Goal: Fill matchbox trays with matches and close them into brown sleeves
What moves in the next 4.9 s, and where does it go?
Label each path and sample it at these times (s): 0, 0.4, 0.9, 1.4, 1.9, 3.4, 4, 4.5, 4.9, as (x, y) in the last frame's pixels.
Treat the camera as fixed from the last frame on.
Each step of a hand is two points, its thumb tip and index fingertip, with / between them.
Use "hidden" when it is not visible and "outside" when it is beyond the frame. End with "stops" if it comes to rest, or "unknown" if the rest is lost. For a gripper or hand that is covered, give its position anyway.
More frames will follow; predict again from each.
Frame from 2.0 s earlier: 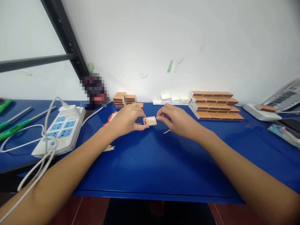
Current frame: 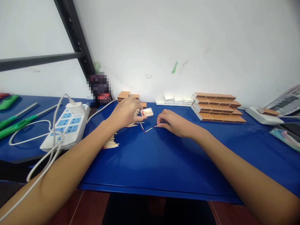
white matchbox tray with matches: (147, 112) (147, 113) (147, 115) (152, 119) (144, 110) (153, 124) (154, 126) stops
red-tipped match: (149, 130) (147, 133) (151, 127) (152, 121) hidden hidden hidden hidden hidden
red-tipped match: (142, 126) (142, 126) (142, 126) (142, 126) (142, 126) (154, 122) hidden hidden hidden
left hand: (145, 117)/(141, 114) (145, 118)/(142, 113) (145, 120)/(142, 114) (150, 124)/(147, 120) (141, 114)/(138, 111) (151, 128)/(148, 124) (151, 131)/(149, 125) stops
right hand: (159, 124)/(159, 126) (151, 131)/(151, 133) (153, 126)/(155, 129) (157, 118)/(156, 119) (149, 126)/(140, 128) (158, 120)/(160, 121) (158, 122)/(159, 124) (159, 121)/(160, 123) (156, 124)/(158, 125)

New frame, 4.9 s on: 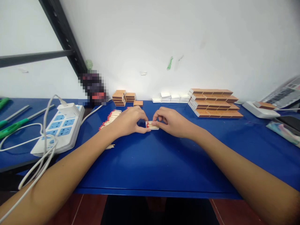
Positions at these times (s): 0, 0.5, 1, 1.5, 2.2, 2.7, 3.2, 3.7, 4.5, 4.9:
white matchbox tray with matches: (152, 126) (152, 127) (153, 127) (152, 127) (153, 127) (153, 127) (137, 105) (136, 106) (139, 110) (140, 111)
red-tipped match: hidden hidden hidden hidden hidden hidden hidden (131, 129) (135, 132) (136, 133)
left hand: (149, 130)/(147, 125) (150, 132)/(148, 127) (150, 133)/(148, 126) (150, 132)/(148, 126) (150, 132)/(148, 126) (150, 133)/(148, 127) (133, 109)/(131, 106) (133, 111)/(131, 106) (136, 115)/(134, 112) (136, 116)/(135, 111)
right hand: (152, 123)/(154, 124) (151, 126)/(155, 127) (155, 124)/(155, 126) (153, 125)/(153, 127) (151, 125)/(155, 127) (152, 124)/(156, 126) (137, 126)/(137, 126) (137, 128)/(138, 129) (142, 131)/(141, 133) (141, 132)/(141, 132)

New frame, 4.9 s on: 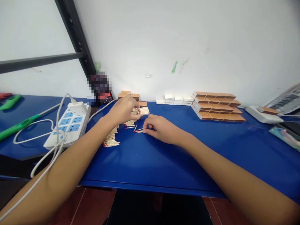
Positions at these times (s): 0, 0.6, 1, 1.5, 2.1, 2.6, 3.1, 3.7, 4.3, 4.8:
white matchbox tray with matches: (144, 111) (144, 112) (144, 112) (147, 115) (149, 115) (145, 112) (145, 111) (144, 109) (143, 110) (148, 114)
red-tipped match: (140, 132) (141, 132) (139, 132) (148, 115) hidden hidden hidden hidden hidden hidden
red-tipped match: (140, 129) (140, 129) (140, 129) (140, 129) (140, 129) (140, 129) (140, 143) hidden hidden hidden
red-tipped match: (135, 129) (135, 129) (135, 129) (135, 129) (135, 129) (135, 129) (135, 129) (135, 129) (140, 124) (148, 115)
left hand: (141, 115)/(139, 111) (140, 116)/(139, 112) (140, 115)/(139, 112) (142, 119)/(141, 114) (146, 119)/(144, 114) (141, 115)/(140, 111) (142, 115)/(140, 111) (140, 113)/(139, 109) (140, 114)/(139, 110) (145, 118)/(144, 113)
right hand: (145, 131)/(145, 131) (146, 132)/(150, 133) (144, 132)/(146, 132) (153, 116)/(154, 116) (152, 115)/(153, 117) (142, 129)/(142, 132) (144, 139)/(144, 141) (139, 129)/(137, 128) (145, 121)/(145, 123) (151, 112)/(151, 113)

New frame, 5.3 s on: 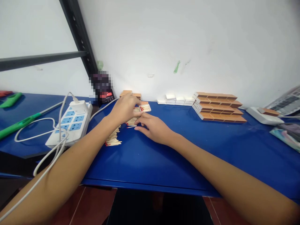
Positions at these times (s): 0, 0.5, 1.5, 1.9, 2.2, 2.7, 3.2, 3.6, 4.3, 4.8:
white matchbox tray with matches: (145, 108) (145, 109) (151, 115) (145, 107) (144, 105) (143, 105) (143, 109) (151, 115) (142, 104) (143, 105)
red-tipped match: (131, 127) (130, 128) (151, 114) hidden hidden hidden hidden hidden hidden hidden
red-tipped match: hidden hidden hidden hidden (129, 128) (128, 128) (144, 122) (150, 114) hidden hidden
left hand: (141, 111)/(140, 107) (141, 112)/(140, 108) (146, 118)/(147, 113) (143, 111)/(142, 107) (141, 109)/(138, 105) (141, 109)/(138, 106) (139, 112)/(138, 107) (148, 119)/(146, 114) (139, 108)/(137, 104) (141, 109)/(139, 105)
right hand: (137, 128)/(136, 127) (135, 129)/(133, 129) (153, 111)/(153, 113) (146, 116)/(145, 117) (135, 127)/(132, 127) (130, 131)/(132, 130) (147, 120)/(148, 122) (154, 112)/(154, 112) (132, 127)/(131, 126) (133, 126)/(132, 126)

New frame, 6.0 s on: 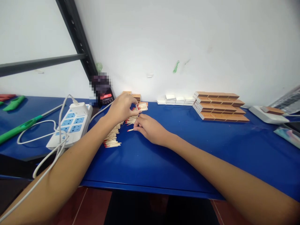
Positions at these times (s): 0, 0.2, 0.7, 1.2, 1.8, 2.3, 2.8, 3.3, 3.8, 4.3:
white matchbox tray with matches: (142, 106) (142, 109) (142, 109) (142, 109) (142, 109) (143, 111) (148, 112) (142, 104) stops
red-tipped match: (131, 130) (136, 133) (133, 135) (128, 133) (139, 128) (145, 118) (148, 113) hidden hidden hidden
left hand: (140, 110)/(138, 106) (139, 111)/(138, 107) (138, 112)/(137, 107) (140, 112)/(138, 108) (138, 112)/(137, 108) (139, 114)/(139, 110) (146, 116)/(144, 112) (140, 107)/(136, 106) stops
right hand: (134, 127)/(135, 130) (142, 122)/(142, 124) (139, 130)/(137, 133) (131, 132)/(132, 133) (142, 126)/(141, 127) (149, 117)/(148, 119) (152, 109)/(150, 111) (135, 127)/(131, 126) (137, 127)/(139, 128) (138, 129)/(138, 130)

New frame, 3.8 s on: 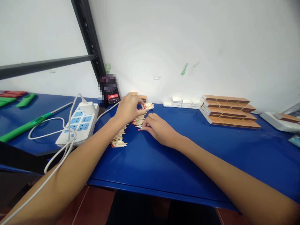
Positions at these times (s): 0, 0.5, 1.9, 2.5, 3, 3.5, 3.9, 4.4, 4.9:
white matchbox tray with matches: (148, 106) (149, 107) (148, 107) (149, 109) (156, 116) (157, 120) stops
red-tipped match: (141, 129) (141, 132) (142, 133) (154, 115) (156, 116) hidden hidden hidden hidden
left hand: (146, 109)/(143, 107) (146, 110)/(143, 108) (146, 111)/(144, 107) (147, 113)/(145, 108) (153, 121)/(151, 116) (155, 124)/(153, 119) (155, 126)/(153, 121) stops
right hand: (143, 128)/(145, 130) (144, 130)/(144, 132) (148, 131)/(148, 133) (159, 116)/(159, 118) (160, 116)/(160, 117) (161, 119)/(159, 121) (159, 121)/(158, 123) stops

